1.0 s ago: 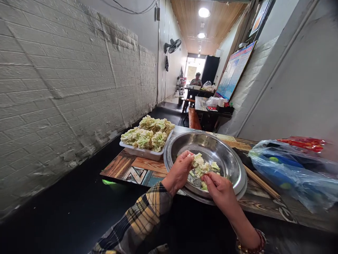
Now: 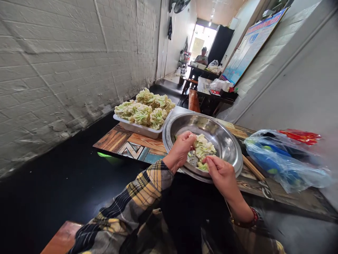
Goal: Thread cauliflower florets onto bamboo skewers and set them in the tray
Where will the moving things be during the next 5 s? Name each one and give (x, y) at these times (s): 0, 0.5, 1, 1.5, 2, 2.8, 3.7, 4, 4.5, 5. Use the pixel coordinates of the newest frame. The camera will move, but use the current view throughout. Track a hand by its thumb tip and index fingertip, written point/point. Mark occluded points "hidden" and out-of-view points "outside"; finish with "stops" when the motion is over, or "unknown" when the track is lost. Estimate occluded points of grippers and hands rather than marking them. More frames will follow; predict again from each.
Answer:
bamboo skewer of cauliflower florets: (203, 149) (204, 148) (203, 147) (225, 141) (224, 143) (222, 145) (208, 147) stops
small cauliflower floret: hidden hidden hidden hidden hidden (204, 140) (205, 130) stops
left hand: (198, 138)/(196, 141) (200, 137)/(196, 140) (201, 137)/(196, 140) (203, 132)/(202, 133) (191, 150)/(194, 155) (205, 133)/(201, 130) (201, 131)/(196, 132) (198, 130)/(194, 132) (199, 130)/(194, 132) (199, 133)/(197, 132)
right hand: (208, 159)/(202, 163) (209, 157)/(202, 161) (207, 154)/(201, 160) (229, 151)/(221, 153) (231, 153)/(220, 155) (229, 155)/(218, 158) (214, 155)/(208, 163) stops

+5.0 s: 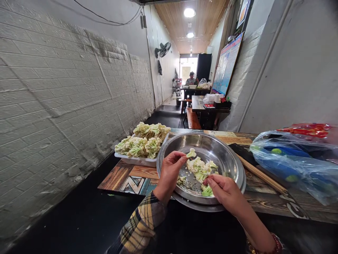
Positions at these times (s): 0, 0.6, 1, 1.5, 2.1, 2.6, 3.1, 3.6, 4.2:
left hand: (187, 158)/(186, 157) (188, 158)/(187, 158) (190, 159)/(190, 160) (188, 157)/(191, 160) (186, 158)/(187, 158) (185, 156)/(186, 160) (185, 158)/(187, 158) (186, 160)/(185, 164) (188, 162)/(187, 166)

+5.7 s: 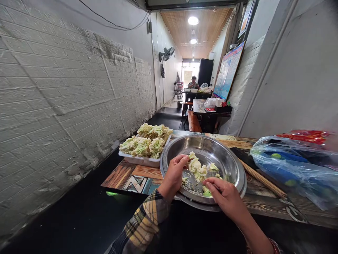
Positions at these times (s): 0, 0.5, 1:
bamboo skewer of cauliflower florets: (198, 170) (199, 171) (225, 154)
left hand: (189, 157)/(191, 161) (194, 159)/(192, 165) (184, 148)/(192, 151)
right hand: (207, 183)/(202, 186) (208, 183)/(203, 186) (231, 166)/(221, 168)

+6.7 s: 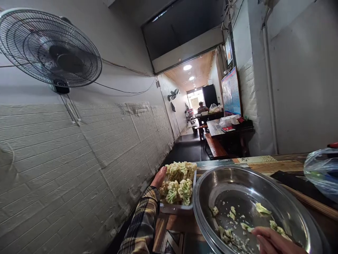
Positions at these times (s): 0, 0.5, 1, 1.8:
left hand: (166, 166)/(166, 166) (174, 173)/(171, 170) (173, 175)/(168, 180) (164, 183)/(165, 184)

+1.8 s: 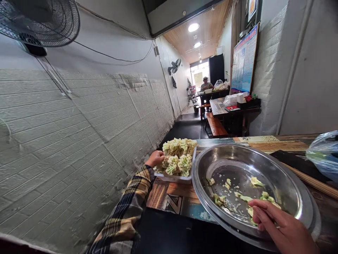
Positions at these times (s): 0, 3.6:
left hand: (163, 158)/(164, 158) outside
right hand: (254, 211)/(248, 207) outside

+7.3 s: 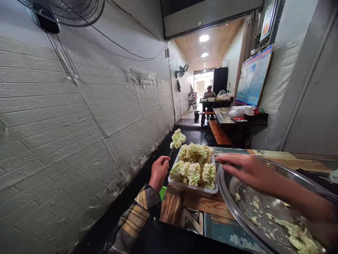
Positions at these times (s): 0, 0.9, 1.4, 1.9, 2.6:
bamboo skewer of cauliflower florets: (177, 140) (183, 147) (185, 149) (185, 148) (183, 152)
left hand: (169, 160)/(170, 161) (177, 157)/(179, 157) (178, 157)/(181, 157) (184, 159)/(185, 159) (185, 162)/(187, 159)
right hand: (223, 168)/(213, 161) (193, 150)/(193, 144) (198, 150)/(197, 146) (196, 148)/(194, 144) (188, 148)/(185, 149)

